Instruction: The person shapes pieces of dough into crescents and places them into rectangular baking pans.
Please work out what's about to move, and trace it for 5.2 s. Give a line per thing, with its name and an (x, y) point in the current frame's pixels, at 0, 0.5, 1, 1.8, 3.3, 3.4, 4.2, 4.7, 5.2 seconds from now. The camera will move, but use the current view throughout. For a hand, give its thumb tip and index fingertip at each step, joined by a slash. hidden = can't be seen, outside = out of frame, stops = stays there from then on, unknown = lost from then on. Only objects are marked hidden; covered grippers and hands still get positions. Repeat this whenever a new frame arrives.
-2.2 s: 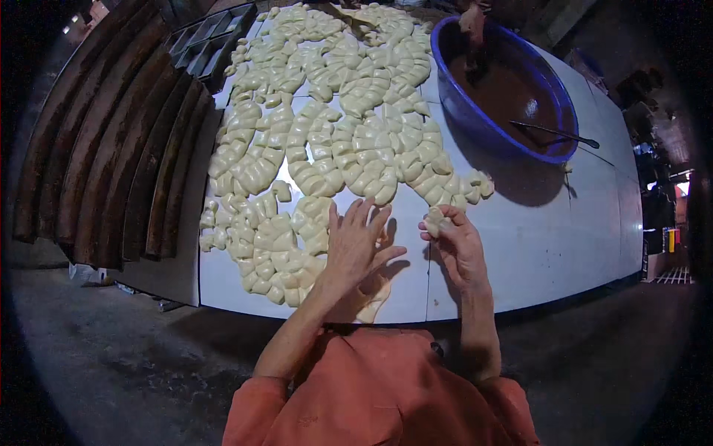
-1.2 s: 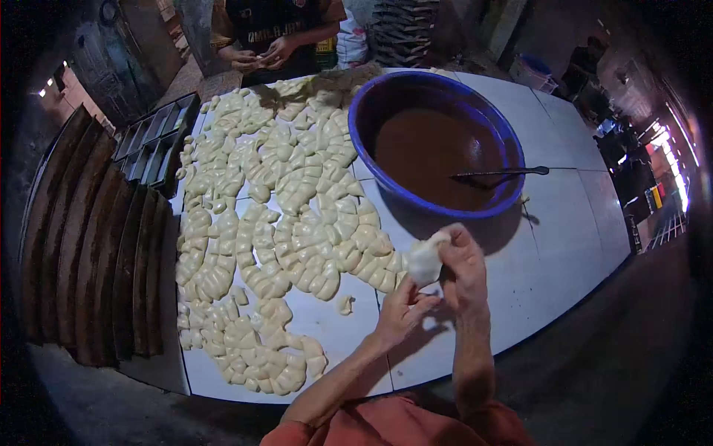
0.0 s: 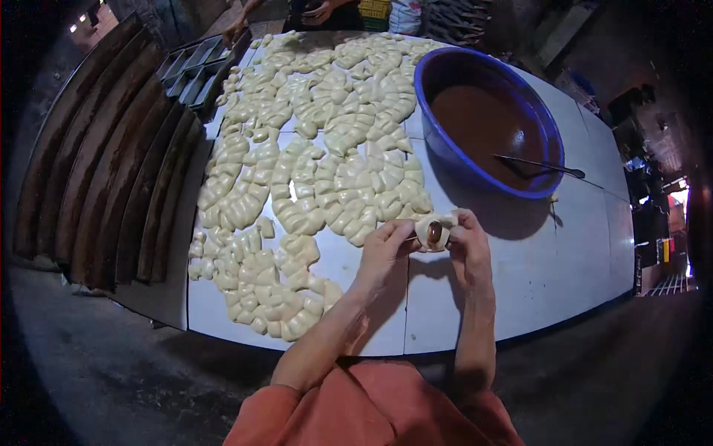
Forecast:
pale dough piece: (435, 232) (402, 252) (394, 264) (395, 281) stops
pale dough piece: (377, 255) (377, 255) (377, 255) (377, 255) (357, 276) (352, 277) (395, 298) (383, 287) (403, 276)
left hand: (409, 222)/(419, 222) (399, 233)/(402, 227) (393, 257)/(402, 252) (324, 314)/(328, 290) (349, 277)/(354, 270) (347, 276)/(352, 269) (327, 279)/(322, 262) (377, 306)/(368, 277) (396, 288)/(394, 279)
right hand: (450, 230)/(450, 214) (402, 248)/(400, 240) (398, 256)/(408, 249) (374, 338)/(374, 305) (360, 272)/(355, 266) (355, 271)/(352, 266) (390, 306)/(383, 295) (384, 288)/(384, 273) (403, 280)/(406, 272)

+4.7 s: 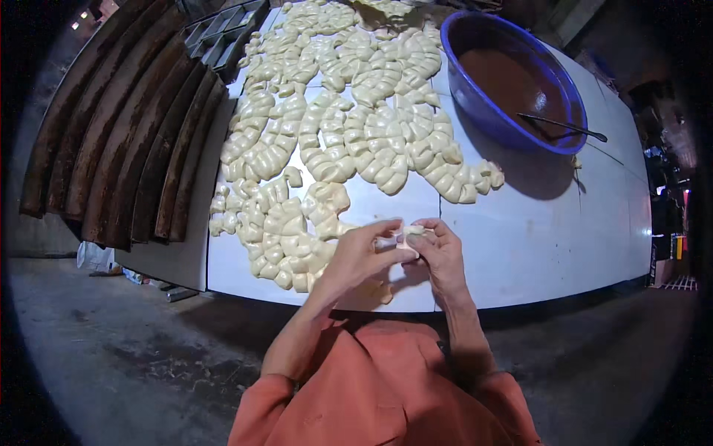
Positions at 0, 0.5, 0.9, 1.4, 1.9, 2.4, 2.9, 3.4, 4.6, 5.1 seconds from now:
pale dough piece: (413, 235) (434, 224) (432, 222) (464, 198) (492, 117) (509, 105) (465, 154) (443, 177) (392, 219) (392, 219)
left hand: (408, 254)/(397, 226) (427, 236)/(423, 229) (420, 218)/(416, 207) (484, 215)/(467, 175) (442, 200)/(440, 188) (462, 183)/(461, 177) (443, 151)/(443, 149) (439, 156)/(440, 158) (382, 191)/(376, 177) (310, 232)/(307, 218)
right hand: (415, 235)/(414, 221) (434, 228)/(436, 220) (442, 225)/(446, 219) (482, 187)/(478, 174) (493, 116)/(491, 116) (503, 91)/(501, 95) (475, 161)/(474, 148) (440, 181)/(440, 172) (430, 229)/(433, 211) (393, 245)/(401, 212)

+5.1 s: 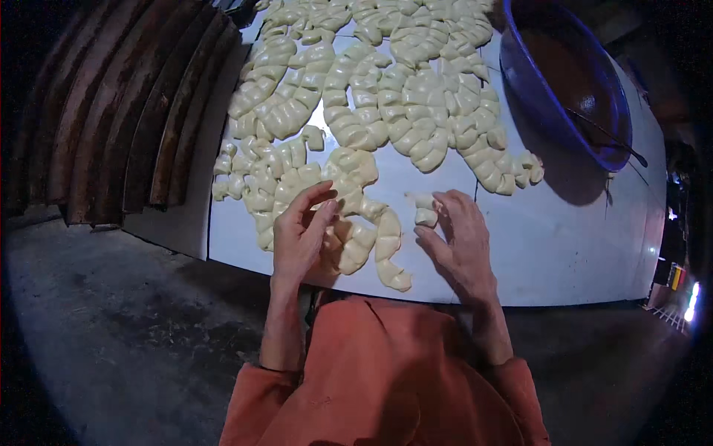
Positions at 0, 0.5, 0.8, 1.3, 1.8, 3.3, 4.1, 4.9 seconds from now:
pale dough piece: (393, 275) (413, 274) (428, 270) (447, 240) (426, 239) (467, 209) (479, 195) (549, 112)
left hand: (332, 205)/(329, 186) (385, 274)/(403, 256) (393, 269)/(397, 258) (437, 252)/(430, 232) (412, 250)/(404, 222) (397, 192)/(399, 158) (470, 186)/(458, 141) (481, 185)/(477, 170)
right hand: (424, 231)/(438, 195) (427, 276)/(419, 265) (420, 273)/(432, 265) (458, 246)/(453, 228) (432, 247)/(434, 228) (476, 222)/(467, 200) (467, 197)/(478, 178) (549, 110)/(548, 109)

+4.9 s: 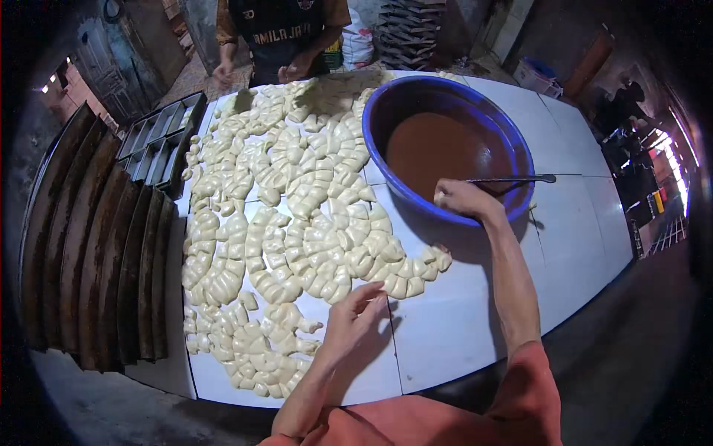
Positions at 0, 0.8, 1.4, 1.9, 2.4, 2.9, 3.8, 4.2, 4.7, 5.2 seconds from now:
pale dough piece: (439, 197) (422, 258) (385, 284) (375, 298) (372, 328) (372, 336) stops
pale dough piece: hidden hidden hidden hidden hidden hidden (349, 359) (356, 362) (363, 364) (364, 340)
left hand: (383, 301)/(380, 287) (404, 259)/(419, 254) (382, 275)/(381, 263) (367, 296)/(378, 285) (369, 321)/(372, 318) (360, 336)/(369, 323) (335, 362)/(338, 354) (346, 368)/(340, 357) (344, 367)/(346, 359) (367, 373)/(345, 329)
right hand: (437, 196)/(439, 193) (441, 232)/(433, 231) (386, 281)/(385, 272) (380, 293)/(386, 285) (382, 333)/(383, 319) (379, 334)/(376, 327) (345, 362)/(349, 352) (360, 356)/(353, 352) (355, 369)/(357, 363) (373, 342)/(372, 327)

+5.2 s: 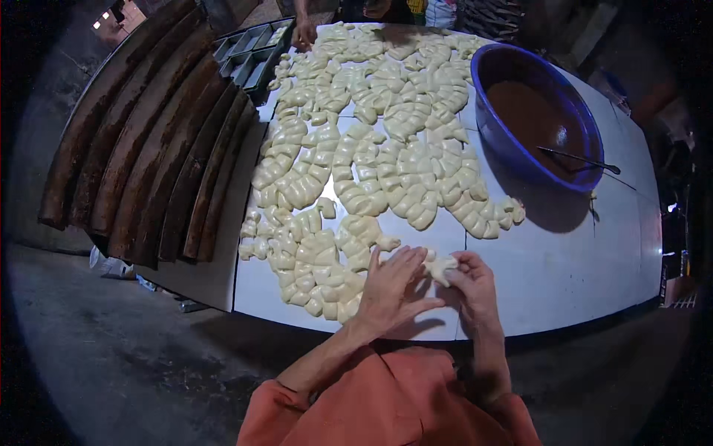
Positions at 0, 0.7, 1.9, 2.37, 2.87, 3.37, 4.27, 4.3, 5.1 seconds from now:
pale dough piece: (445, 269) (445, 269) (445, 269) (445, 269) (445, 269) (445, 269) (444, 271) (443, 271) (445, 305)
pale dough piece: (440, 269) (491, 240) (502, 197) (459, 202) (460, 213) (458, 235) (445, 262) (444, 262) (447, 292)
left hand: (436, 303)/(427, 252) (511, 260)/(489, 200) (484, 194)/(494, 200) (453, 207)/(450, 199) (454, 212)/(455, 207) (454, 231)/(458, 229) (433, 272)/(434, 256) (433, 272)/(433, 257) (411, 309)/(412, 277)
right hand: (449, 271)/(449, 257) (500, 234)/(497, 218) (514, 184)/(509, 179) (461, 211)/(461, 202) (457, 225)/(461, 207) (467, 225)/(468, 225) (443, 280)/(445, 254) (443, 280)/(445, 254) (441, 305)/(447, 274)

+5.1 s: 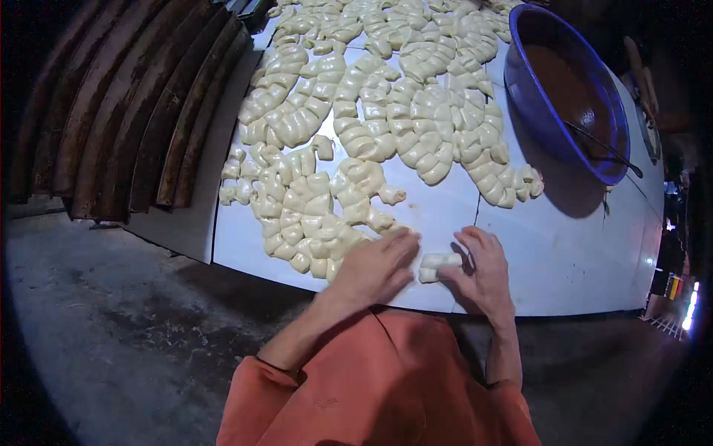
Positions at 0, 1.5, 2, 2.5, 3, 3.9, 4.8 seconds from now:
pale dough piece: hidden (458, 218) (518, 216) (556, 139) (589, 151) (499, 191) (490, 219)
left hand: (410, 274)/(414, 238) (451, 230)/(449, 218) (534, 235)/(525, 176) (506, 212)/(502, 194) (532, 206)/(529, 192) (503, 182)/(498, 174) (495, 220)/(493, 210)
right hand: (442, 273)/(454, 240) (460, 222)/(462, 212) (540, 208)/(534, 199) (559, 130)/(559, 132) (593, 131)/(586, 134) (497, 192)/(495, 185) (496, 210)/(501, 206)

